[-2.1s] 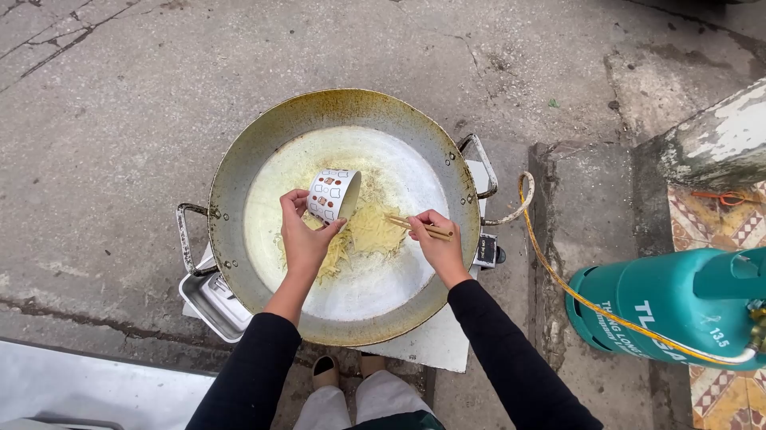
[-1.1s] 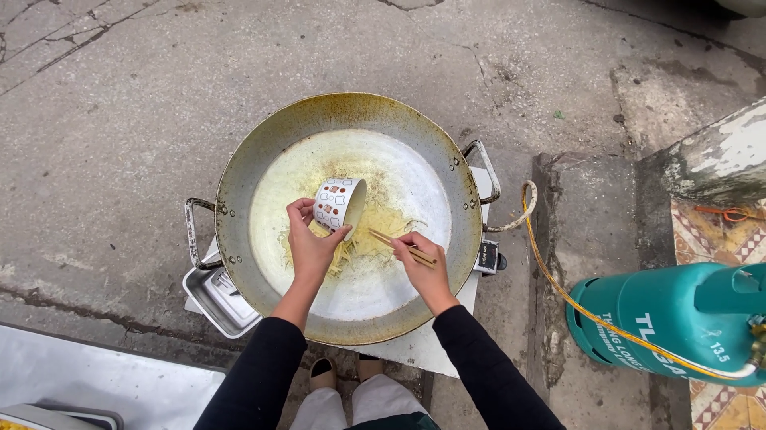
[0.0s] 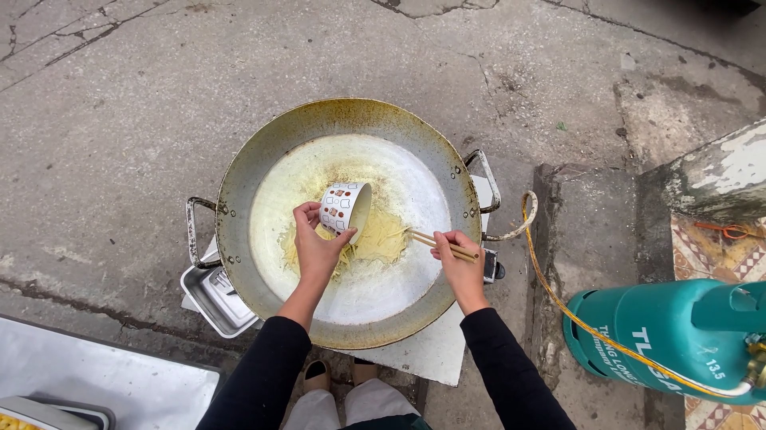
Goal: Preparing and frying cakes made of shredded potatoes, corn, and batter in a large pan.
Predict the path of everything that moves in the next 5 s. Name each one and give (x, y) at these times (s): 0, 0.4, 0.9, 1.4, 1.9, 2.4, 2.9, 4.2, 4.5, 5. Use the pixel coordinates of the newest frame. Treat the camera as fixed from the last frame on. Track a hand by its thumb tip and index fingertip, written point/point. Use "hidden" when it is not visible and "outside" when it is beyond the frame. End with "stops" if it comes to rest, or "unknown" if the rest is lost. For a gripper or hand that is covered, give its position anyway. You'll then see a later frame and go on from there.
small patterned white bowl: (345, 209) (343, 209) (351, 208) (368, 208) (374, 214) (365, 209) (300, 261) outside outside outside
pair of wooden chopsticks: (442, 245) (440, 239) (409, 260) (417, 250) (422, 252) (414, 260) (404, 261) outside outside outside
left hand: (355, 232)/(317, 208) (353, 233)/(314, 209) (347, 222)/(311, 202) (357, 227)/(336, 187) (367, 246)/(358, 211) (365, 239)/(346, 208) (284, 285)/(265, 276) outside unknown
right hand: (436, 233)/(435, 240) (434, 225)/(432, 232) (405, 255)/(399, 253) (411, 248)/(410, 246) (413, 242)/(415, 245) (409, 251)/(410, 256) (426, 239)/(405, 257) outside outside outside

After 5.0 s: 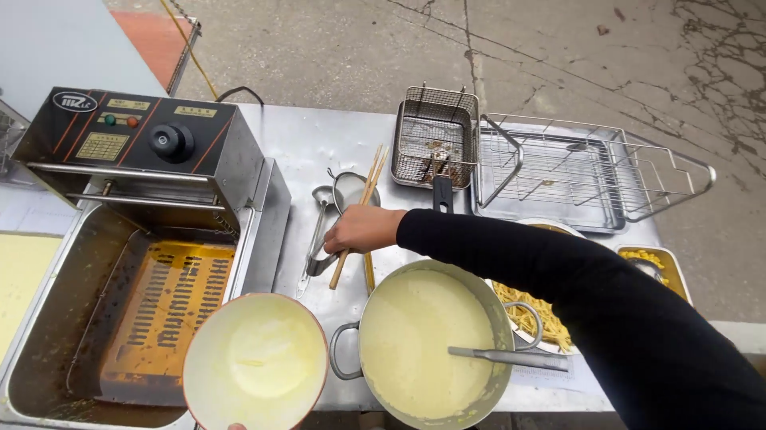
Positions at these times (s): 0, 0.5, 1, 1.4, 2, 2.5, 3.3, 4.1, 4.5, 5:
small patterned white bowl: (474, 370) (482, 322) (698, 370) (664, 385) (618, 369) (558, 282) (565, 267) (603, 273) (612, 279) (570, 265)
pair of wooden chopsticks: (358, 216) (709, 328) (678, 303) (698, 381) (736, 368) outside outside outside outside outside
metal tongs: (339, 236) (635, 311) (606, 293) (631, 332) (698, 355) outside outside outside outside outside
right hand: (339, 253)/(344, 247) (646, 346)/(659, 351) (634, 334)/(612, 334) (607, 357)/(616, 316) (652, 367)/(640, 312) (721, 393)/(696, 334) outside/(749, 353) outside/(747, 340) outside/(737, 338) (710, 397)/(678, 344)

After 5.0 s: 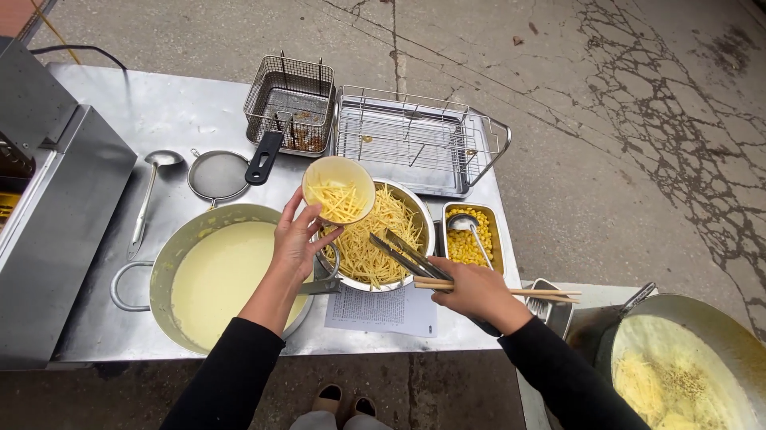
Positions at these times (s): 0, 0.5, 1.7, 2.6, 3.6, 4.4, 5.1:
small patterned white bowl: (339, 190) (359, 199) (121, 270) (113, 289) (191, 268) (116, 295) (442, 219)
pair of wooden chopsticks: (496, 290) (501, 275) (329, 238) (354, 263) (394, 258) (367, 249) (592, 248)
metal tongs: (431, 277) (431, 243) (392, 240) stops
large metal batter ladle: (311, 287) (311, 287) (283, 272) (278, 276) (226, 252) (251, 251) (311, 274)
left hand: (321, 205)/(303, 187) (341, 211)/(321, 189) (114, 308)/(78, 298) (118, 313)/(52, 314) (159, 290)/(125, 311) (101, 327)/(65, 340) (416, 231)/(397, 208)
right hand: (439, 296)/(429, 257) (447, 279)/(434, 227) (295, 273)/(298, 261) (328, 276)/(317, 269) (346, 272)/(301, 254) (324, 263)/(313, 253) (576, 215)/(553, 232)

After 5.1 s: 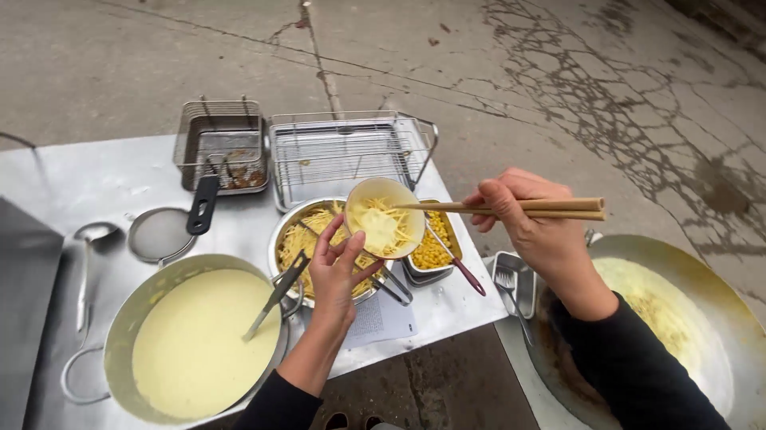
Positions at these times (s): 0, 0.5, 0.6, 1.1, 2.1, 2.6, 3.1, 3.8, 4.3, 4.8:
small patterned white bowl: (384, 217) (616, 272) (642, 286) (719, 295) (702, 293) (705, 288) (702, 282) (648, 262) (649, 257) (654, 259)
pair of wooden chopsticks: (503, 209) (731, 296) outside outside outside outside outside (686, 294) (682, 291) (697, 292)
left hand: (363, 234)/(342, 218) (596, 271)/(576, 253) (626, 278)/(604, 260) (706, 282)/(682, 271) (688, 284)/(671, 270) (691, 280)/(669, 266) (690, 278)/(669, 263) (646, 284)/(637, 247) (645, 279)/(639, 246) (641, 277)/(647, 249)
right hand: (482, 185)/(471, 204) (709, 277)/(702, 291) (758, 294)/(751, 305) outside outside outside outside/(760, 282) (680, 280)/(672, 281) (684, 283)/(674, 286) (694, 281)/(684, 283)

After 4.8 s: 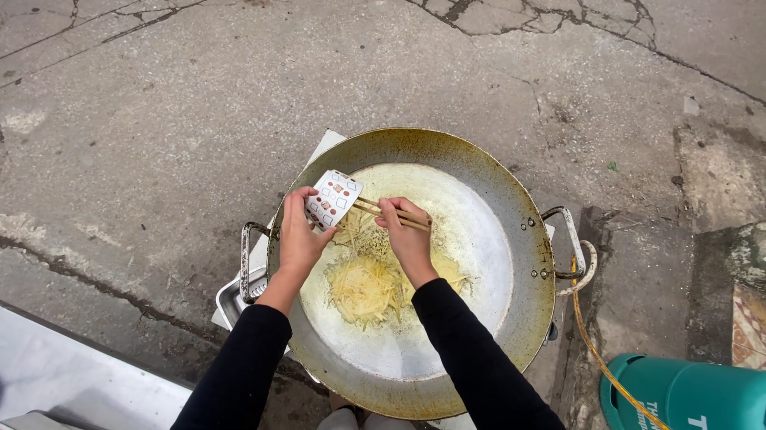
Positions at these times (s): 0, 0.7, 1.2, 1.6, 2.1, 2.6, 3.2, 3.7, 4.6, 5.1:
small patterned white bowl: (333, 198) (329, 189) (327, 190) (324, 194) (323, 193) (323, 194) (316, 182) (300, 184) (300, 189) (301, 190)
pair of wooden chopsticks: (390, 213) (376, 220) (369, 228) (390, 228) (384, 230) (374, 215) (380, 216) (363, 217) (366, 230) (373, 232)
left hand: (336, 232)/(314, 195) (335, 223)/(307, 190) (333, 223)/(305, 193) (333, 225)/(303, 195) (334, 224)/(302, 196) (332, 223)/(304, 197) (325, 217)/(294, 192) (317, 214)/(274, 196) (314, 216)/(271, 202) (315, 217)/(272, 204)
right hand: (377, 204)/(374, 210) (369, 210)/(366, 217) (361, 216)/(358, 223) (382, 215)/(378, 221) (376, 217)/(373, 225) (367, 206)/(364, 213) (370, 207)/(368, 213) (353, 205)/(351, 214) (358, 218)/(356, 225) (361, 219)/(358, 226)

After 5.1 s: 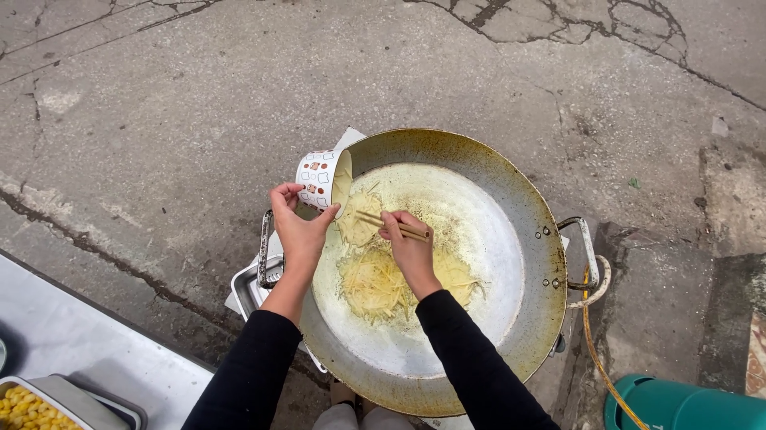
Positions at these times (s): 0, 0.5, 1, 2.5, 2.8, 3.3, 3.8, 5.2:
small patterned white bowl: (324, 179) (323, 182) (327, 185) (354, 192) (350, 184) (339, 177) (338, 179) (348, 194)
pair of wooden chopsticks: (391, 226) (395, 221) (401, 227) (393, 235) (389, 225) (367, 226) (395, 224) (398, 256)
left hand: (336, 206)/(296, 191) (335, 208)/(293, 192) (341, 213)/(300, 198) (352, 223)/(337, 187) (345, 218)/(333, 184) (337, 212)/(317, 180) (341, 212)/(314, 184) (334, 209)/(307, 184)
right hand: (381, 212)/(377, 218) (387, 208)/(383, 213) (394, 215)/(391, 220) (382, 225)/(382, 226) (383, 221)/(381, 223) (364, 221)/(362, 220) (388, 218)/(384, 220) (392, 259)/(386, 252)

